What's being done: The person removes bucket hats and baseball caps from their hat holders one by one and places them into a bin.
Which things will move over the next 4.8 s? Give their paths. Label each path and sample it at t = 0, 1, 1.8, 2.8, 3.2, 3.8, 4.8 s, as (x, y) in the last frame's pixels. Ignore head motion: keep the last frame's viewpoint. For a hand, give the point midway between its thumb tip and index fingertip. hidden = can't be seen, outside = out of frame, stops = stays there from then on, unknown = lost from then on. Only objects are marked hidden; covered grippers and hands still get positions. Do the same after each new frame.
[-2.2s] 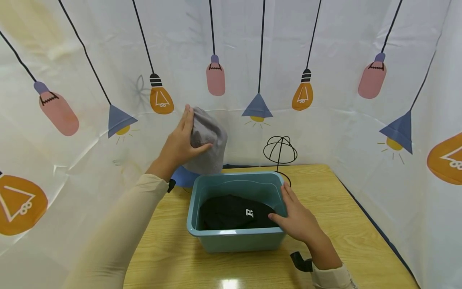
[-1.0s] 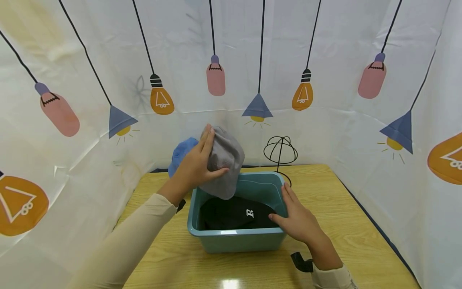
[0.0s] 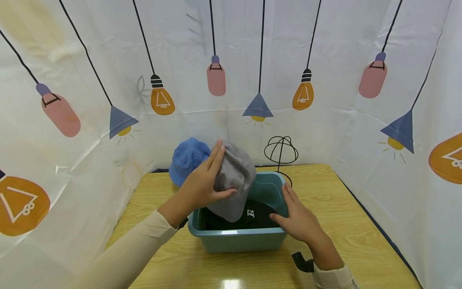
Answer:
gray baseball cap: (232, 181) (243, 195) (245, 204) (243, 209) (245, 210) (247, 213) (243, 210)
left hand: (230, 171) (238, 186) (246, 199) (250, 206) (253, 207) (254, 212) (250, 211)

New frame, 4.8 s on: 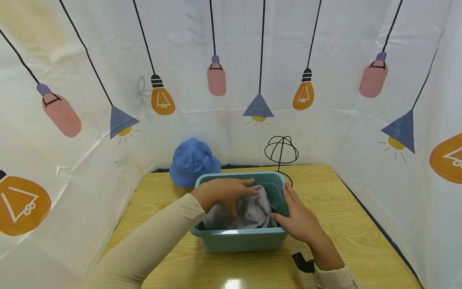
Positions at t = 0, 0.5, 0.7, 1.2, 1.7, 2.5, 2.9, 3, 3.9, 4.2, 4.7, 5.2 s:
gray baseball cap: (244, 210) (248, 214) (249, 216) (251, 218) (252, 218) (249, 212) (253, 215) (254, 217) (254, 217) (251, 214) (241, 209) (241, 209)
left hand: (251, 211) (247, 218) (249, 221) (248, 226) (248, 225) (259, 214) (260, 219) (260, 221) (260, 222) (260, 217) (251, 196) (241, 183)

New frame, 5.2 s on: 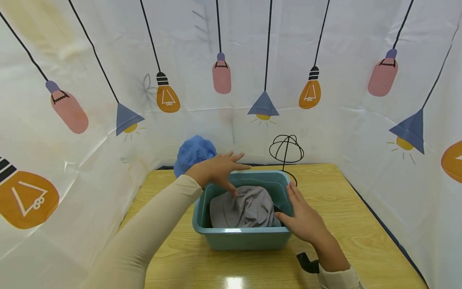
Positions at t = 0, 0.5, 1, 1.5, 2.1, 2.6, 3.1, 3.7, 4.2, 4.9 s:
blue bucket hat: (197, 157) (197, 157) (197, 157) (197, 157) (205, 161) (206, 160) stops

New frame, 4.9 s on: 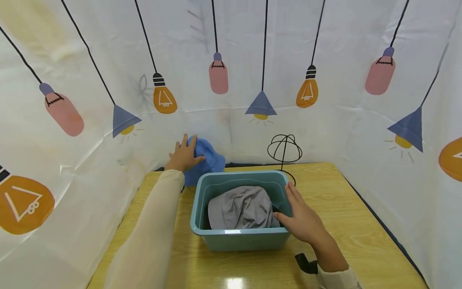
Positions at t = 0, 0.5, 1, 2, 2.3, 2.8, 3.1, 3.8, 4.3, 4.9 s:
blue bucket hat: (204, 161) (203, 160) (202, 159) (199, 141) (200, 138) (201, 135) (204, 135) (219, 143) (226, 158) (235, 178)
left hand: (200, 146) (197, 143) (195, 138) (191, 117) (190, 113) (192, 109) (195, 110) (210, 116) (217, 131) (228, 148)

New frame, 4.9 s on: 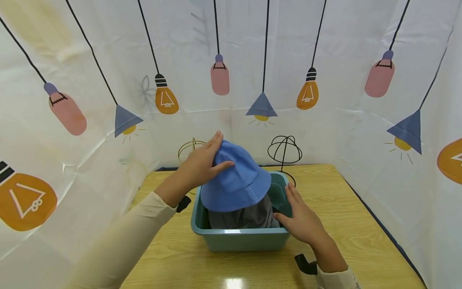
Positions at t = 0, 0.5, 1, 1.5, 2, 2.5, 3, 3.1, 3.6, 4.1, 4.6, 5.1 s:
blue bucket hat: (235, 177) (239, 189) (240, 197) (244, 200) (243, 202) (245, 206) stops
left hand: (229, 149) (237, 157) (244, 165) (248, 172) (251, 184) (254, 198) (263, 213) (263, 214) (262, 220) (263, 222) (268, 218) (260, 209)

